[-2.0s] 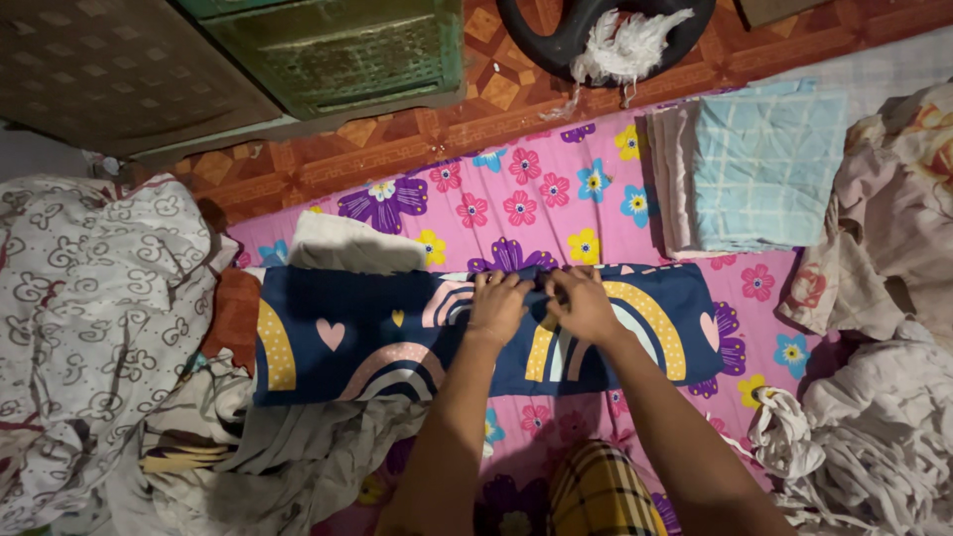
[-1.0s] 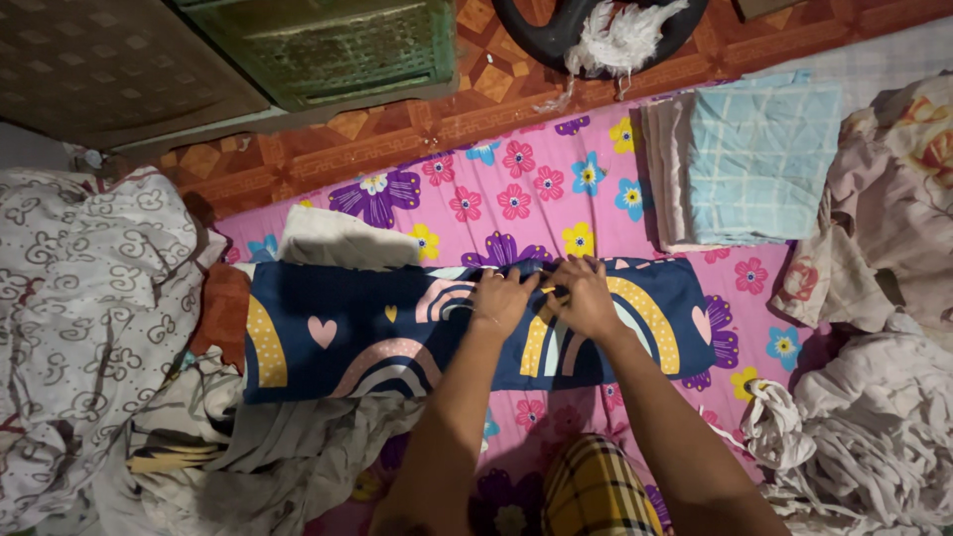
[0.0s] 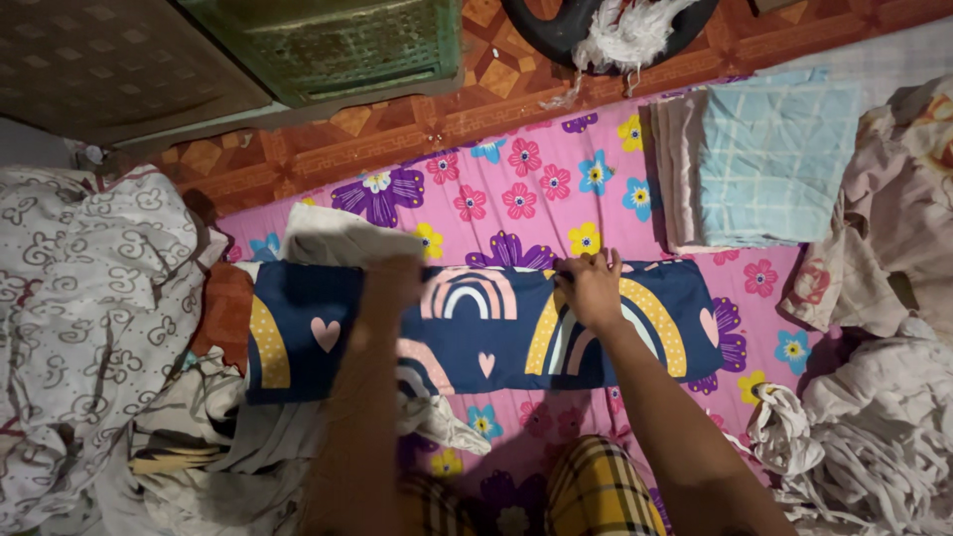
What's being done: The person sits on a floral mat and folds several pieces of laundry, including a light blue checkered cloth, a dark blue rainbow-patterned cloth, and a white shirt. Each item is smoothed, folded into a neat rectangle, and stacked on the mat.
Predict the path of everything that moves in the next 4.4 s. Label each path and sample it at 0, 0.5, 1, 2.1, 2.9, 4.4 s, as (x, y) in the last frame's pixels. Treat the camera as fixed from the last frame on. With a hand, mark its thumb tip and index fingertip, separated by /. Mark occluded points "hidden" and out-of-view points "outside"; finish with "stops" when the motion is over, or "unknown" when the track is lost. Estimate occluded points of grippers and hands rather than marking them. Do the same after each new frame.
left hand: (417, 270)/(415, 270) (534, 328)/(535, 292) (431, 334)/(390, 314) (257, 291)/(254, 296) (312, 295)/(304, 290) (294, 265)/(275, 257)
right hand: (557, 279)/(559, 268) (554, 303)/(563, 262) (634, 317)/(670, 276) (324, 414)/(331, 356) (271, 406)/(274, 390) (299, 417)/(295, 405)

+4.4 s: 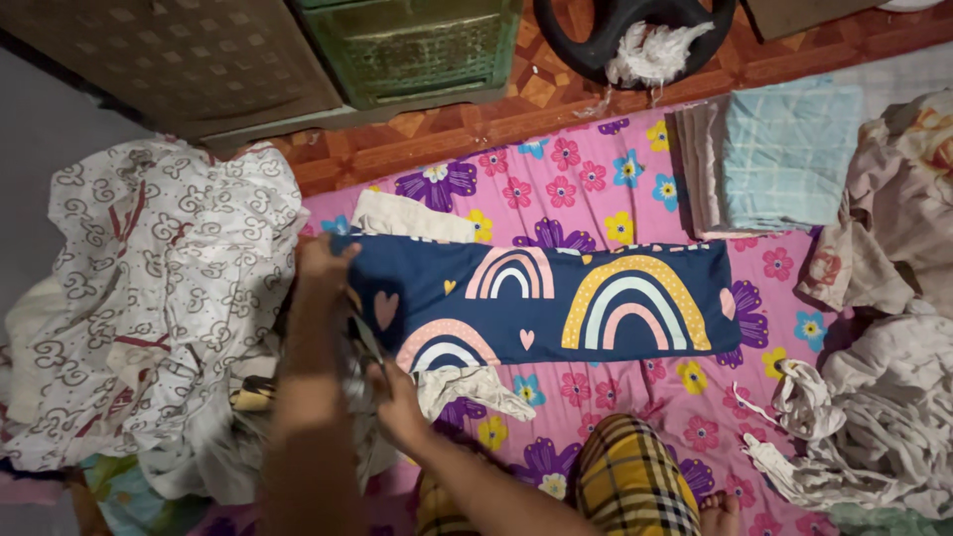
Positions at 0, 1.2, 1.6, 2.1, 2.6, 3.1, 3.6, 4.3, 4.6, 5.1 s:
dark blue rainbow-patterned cloth: (529, 305) (610, 306) (627, 301) (640, 293) (621, 290) (629, 297) stops
left hand: (360, 247)/(342, 241) (687, 251)/(675, 261) (718, 276)/(719, 257) (610, 319)/(615, 284) (598, 289)/(580, 239) (559, 366)/(545, 356) (591, 329)/(557, 314) (572, 344)/(568, 334) (540, 360)/(541, 337) (559, 347)/(553, 343)
right hand: (375, 368)/(369, 361) (704, 356)/(699, 368) (730, 347)/(728, 353) (607, 323)/(617, 284) (680, 281)/(713, 252) (564, 328)/(566, 292) (589, 316)/(603, 284) stops

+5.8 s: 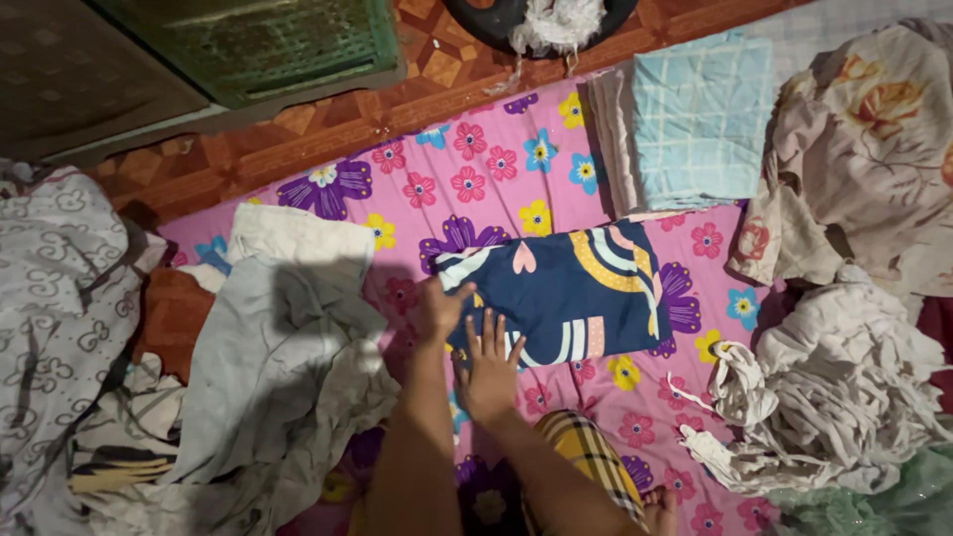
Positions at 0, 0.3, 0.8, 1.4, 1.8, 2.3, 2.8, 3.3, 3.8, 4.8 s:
dark blue rainbow-patterned cloth: (548, 295) (528, 302) (569, 298) (588, 295) (579, 290) (574, 291) (598, 276) (766, 103) (702, 119) (686, 124)
left hand: (473, 287)/(452, 282) (428, 281)/(413, 282) (567, 232)/(547, 245) (575, 297)/(589, 274) (565, 319)/(577, 271) (553, 314)/(512, 265) (571, 298)/(553, 274) (707, 145)/(674, 103) (636, 171)/(615, 133) (348, 344)/(318, 316)
right hand: (457, 356)/(471, 316) (463, 360)/(461, 342) (586, 361)/(581, 360) (654, 342)/(658, 332) (574, 291)/(585, 256) (606, 300)/(643, 281) (640, 278)/(638, 278) (821, 122)/(825, 115) (755, 129)/(778, 112) (414, 284)/(424, 239)

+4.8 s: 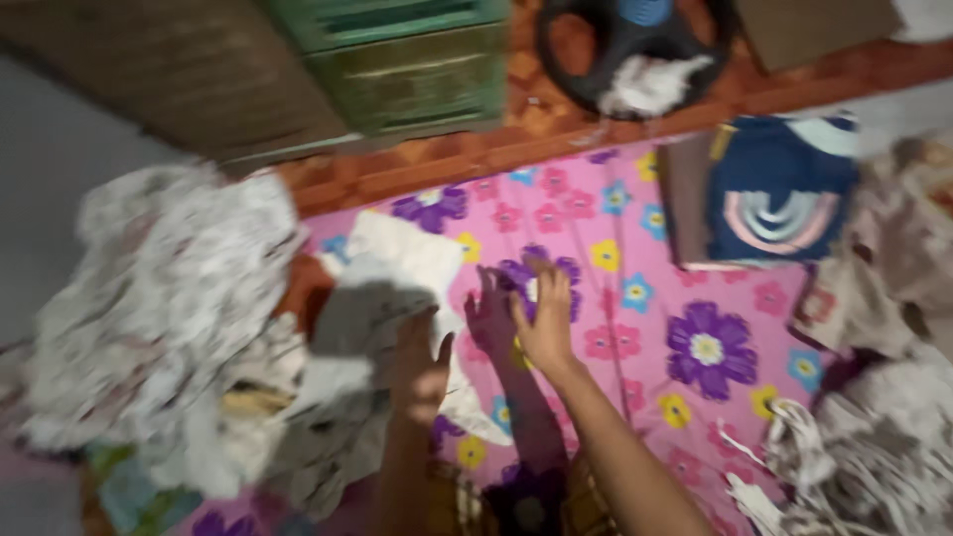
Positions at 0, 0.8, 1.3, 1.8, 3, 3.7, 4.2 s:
white shirt: (357, 342) (393, 326) (379, 366) (361, 391) (531, 382) (533, 373) (513, 357)
left hand: (451, 335)/(433, 308) (302, 454)/(257, 425) (310, 431)/(273, 407) (244, 428)/(211, 406) (518, 516)/(553, 481) (439, 365)/(446, 357) (384, 420)/(379, 416)
right hand: (515, 293)/(529, 259) (345, 405)/(317, 374) (332, 427)/(308, 406) outside (566, 380)/(540, 329) (598, 379)/(584, 341) (679, 362)/(686, 348)

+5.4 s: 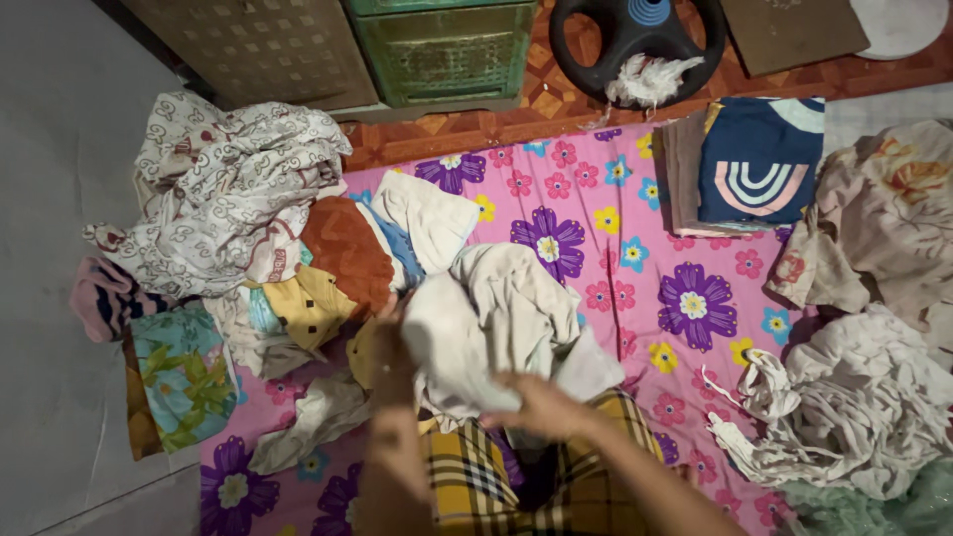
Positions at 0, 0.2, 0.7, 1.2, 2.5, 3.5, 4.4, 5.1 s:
white shirt: (491, 331) (501, 343) (505, 342) (508, 334) (503, 330) (511, 326) (519, 334) (543, 319)
left hand: (421, 311)/(414, 300) (391, 326)/(382, 319) (463, 297)/(455, 295) (488, 271)/(475, 254) (500, 267)/(488, 200) (474, 251)/(485, 222) (507, 296)/(501, 279) (501, 301)/(493, 266)
right hand: (484, 423)/(489, 373) (484, 410)/(478, 378) (516, 378)/(506, 368) (537, 334)/(528, 324) (532, 299)/(514, 286) (548, 322)/(528, 312) (562, 312)/(532, 299) (590, 272)/(584, 260)

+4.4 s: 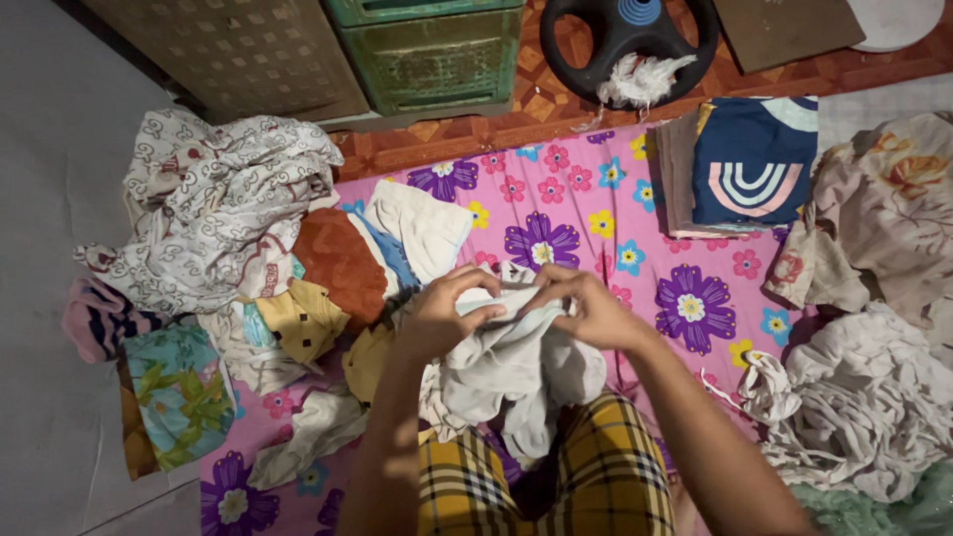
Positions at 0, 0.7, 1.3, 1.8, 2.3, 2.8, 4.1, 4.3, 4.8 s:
white shirt: (514, 350) (538, 333) (503, 323) (537, 341) (533, 340) (521, 329) (480, 301) (480, 292) (502, 343)
left hand: (500, 312)/(494, 295) (497, 315)/(489, 280) (435, 311)/(413, 264) (470, 291)/(478, 268) (506, 317)/(501, 299) (496, 278)/(487, 270) (407, 219)/(395, 205) (413, 229)/(405, 214) (445, 324)/(441, 310)
right hand: (557, 326)/(526, 313) (582, 287)/(576, 275) (574, 281)/(565, 267) (560, 297)/(556, 282) (561, 303)/(552, 284) (558, 289)/(554, 271) (528, 338)/(536, 325) (487, 367)/(494, 339) (556, 337)/(538, 315)

